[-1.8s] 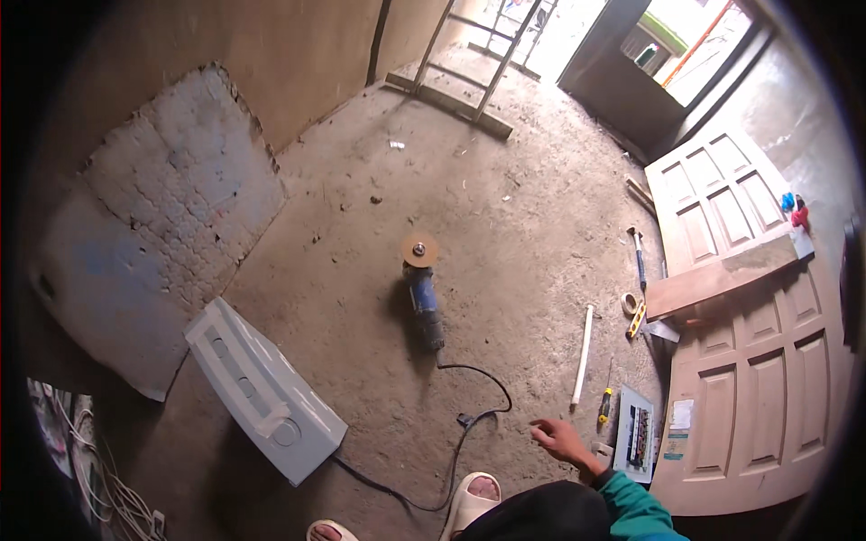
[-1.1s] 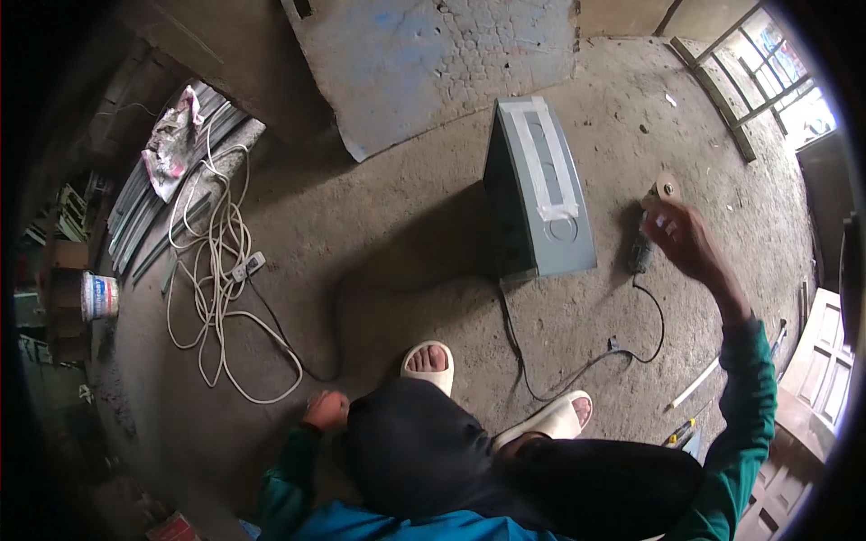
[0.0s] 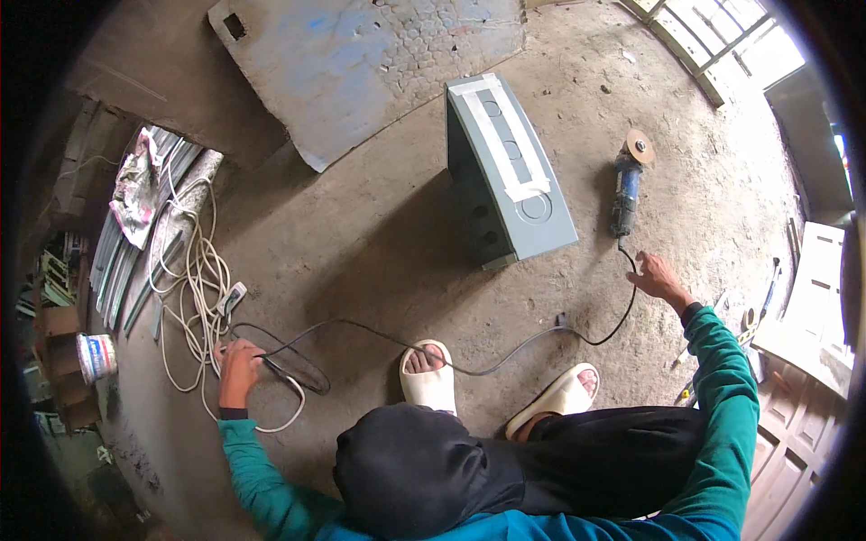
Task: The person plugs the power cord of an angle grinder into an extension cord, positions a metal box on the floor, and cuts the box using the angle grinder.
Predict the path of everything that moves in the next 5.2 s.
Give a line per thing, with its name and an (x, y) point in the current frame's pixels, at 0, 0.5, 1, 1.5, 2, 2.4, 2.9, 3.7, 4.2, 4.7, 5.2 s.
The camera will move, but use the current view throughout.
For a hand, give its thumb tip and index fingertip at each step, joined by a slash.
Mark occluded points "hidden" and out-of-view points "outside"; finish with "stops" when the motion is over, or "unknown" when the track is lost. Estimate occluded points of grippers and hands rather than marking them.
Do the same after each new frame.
blue angle grinder: (628, 185) (628, 185) (628, 178) (660, 157) hidden hidden hidden hidden hidden hidden hidden
black power cord: (406, 344) (505, 380) (505, 380) (481, 335) outside hidden hidden hidden hidden hidden hidden
left hand: (262, 362)/(264, 357) (365, 338)/(351, 296) (480, 373)/(482, 345) (395, 378)/(391, 382) (285, 434)/(288, 422) unknown
right hand: (629, 276)/(639, 259) (626, 212)/(639, 221) (613, 194)/(616, 202) (655, 183)/(647, 190) unknown

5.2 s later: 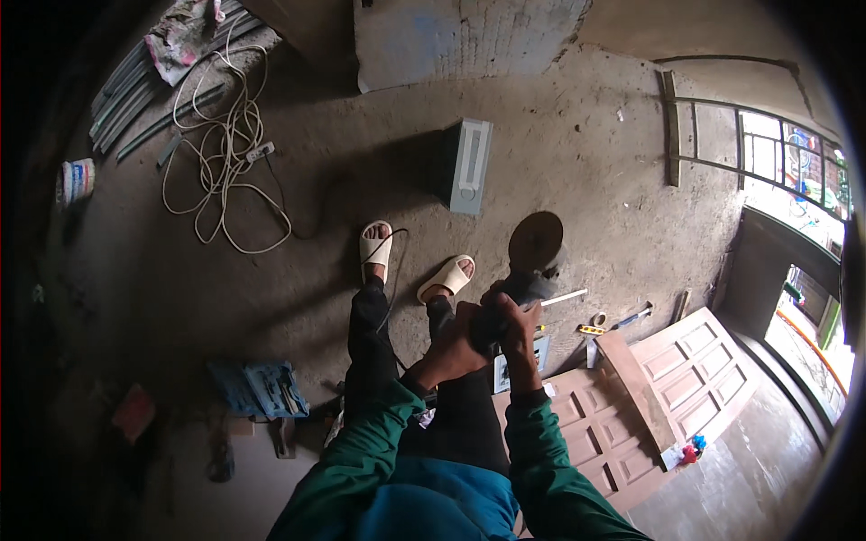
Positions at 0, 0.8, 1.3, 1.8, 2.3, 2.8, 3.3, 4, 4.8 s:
blue angle grinder: (517, 291) (534, 244) (532, 252) (502, 293) (493, 339) (507, 330) (519, 303) (521, 276) (617, 217)
gray metal box with tape: (467, 166) (467, 166) (467, 166) (468, 190) (513, 266) (539, 199) (545, 166) (530, 149) (524, 148)
black power cord: (399, 270) (382, 291) (349, 196) (349, 196) (349, 196) (349, 196) (349, 196) (349, 196) (378, 231)
left hand: (493, 347)/(481, 306) (420, 351)/(401, 342) (468, 210)/(450, 184) (456, 232)/(452, 220) (475, 303)/(476, 288) (512, 226)/(513, 212) (521, 191)/(522, 179) (503, 178)/(502, 150) (415, 294)/(421, 286)
right hand: (497, 297)/(499, 285) (512, 255)/(513, 245) (519, 252)/(525, 241) (490, 294)/(492, 289) (479, 340)/(483, 331) (490, 331)/(492, 325) (500, 302)/(500, 299) (503, 274)/(507, 269) (612, 217)/(600, 207)

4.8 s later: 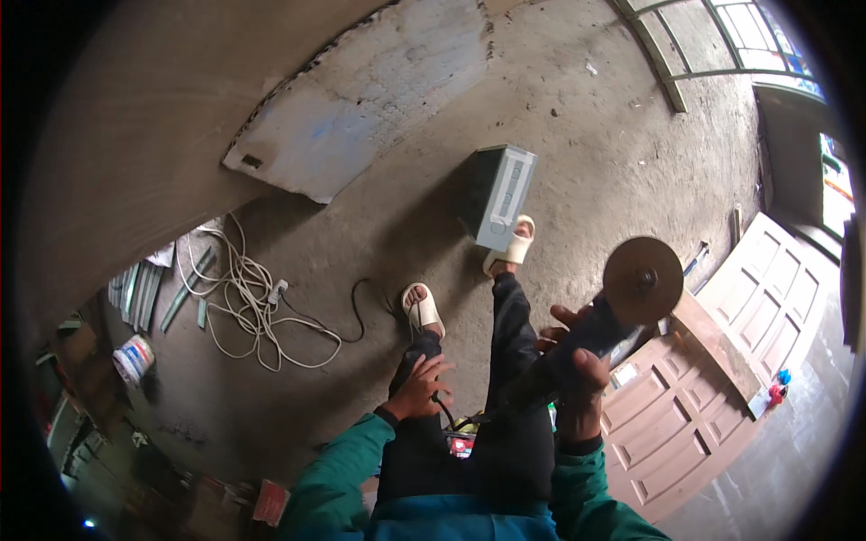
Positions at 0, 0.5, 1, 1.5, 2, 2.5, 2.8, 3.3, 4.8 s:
blue angle grinder: (595, 329) (625, 273) (609, 245) (559, 249) (549, 244) (558, 257) (591, 286) (591, 317) (532, 269)
black power cord: (406, 318) (360, 301) (379, 283) (383, 275) (383, 275) (383, 275) (387, 297) (401, 333) (398, 303)
left hand: (447, 398)/(449, 389) (394, 450)/(386, 449) (388, 407)/(402, 387) (497, 215)/(484, 211) (534, 294)/(521, 246) (533, 314)/(520, 260) (462, 332)/(467, 314) (403, 338)/(410, 327) (503, 359)/(503, 318)
right hand: (581, 351)/(580, 308) (620, 282)/(608, 262) (603, 247)/(594, 246) (547, 253)/(548, 253) (527, 249)/(531, 247) (535, 258)/(546, 247) (570, 285)/(580, 272) (579, 320)/(584, 306) (512, 286)/(520, 275)

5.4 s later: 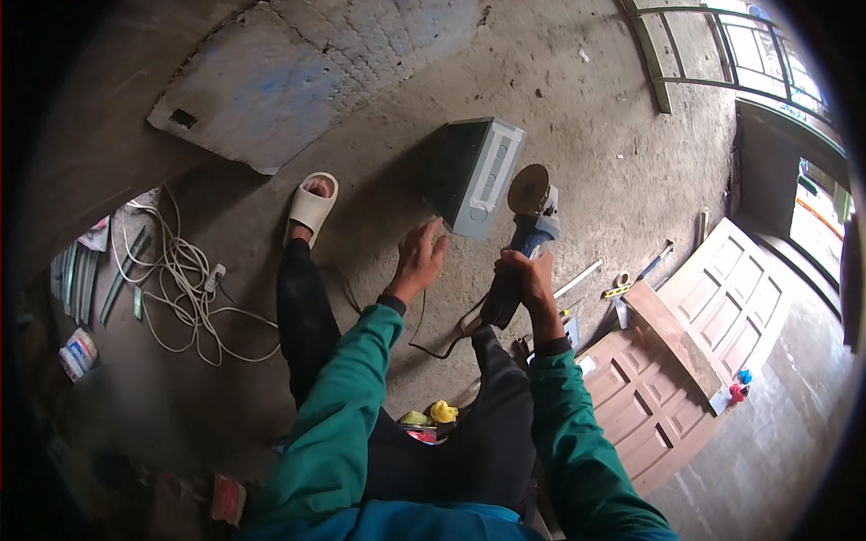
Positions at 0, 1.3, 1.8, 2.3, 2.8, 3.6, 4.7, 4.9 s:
blue angle grinder: (525, 241) (522, 194) stops
left hand: (449, 239)/(441, 224) (463, 218)/(457, 216) stops
right hand: (507, 253)/(512, 251) (507, 208)/(513, 204) (507, 207)/(512, 205) (509, 214)/(517, 210) stops

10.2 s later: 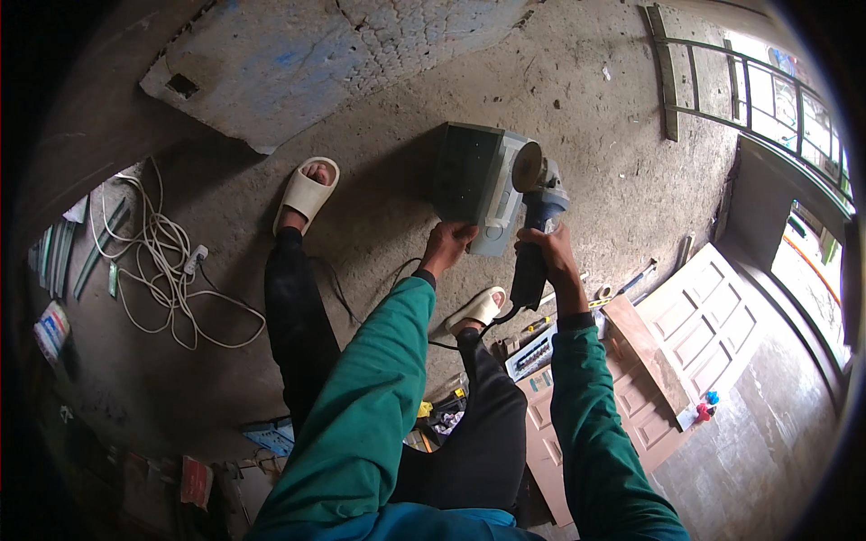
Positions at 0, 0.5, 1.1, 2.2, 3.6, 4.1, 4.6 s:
blue angle grinder: (537, 212) (552, 242) (535, 225) (541, 221) (530, 321) (534, 312) (531, 297)
left hand: (476, 230)/(475, 223) (471, 227)/(464, 227) (471, 231)/(466, 225) (475, 231)/(470, 228) (435, 186)/(421, 152) (429, 210)/(427, 164) (430, 213)/(430, 166)
right hand: (523, 233)/(529, 228) (534, 261)/(542, 255) (517, 242)/(525, 231) (526, 241)/(533, 233) (516, 332)/(520, 324) (517, 326)/(522, 318) (519, 312)/(522, 301)

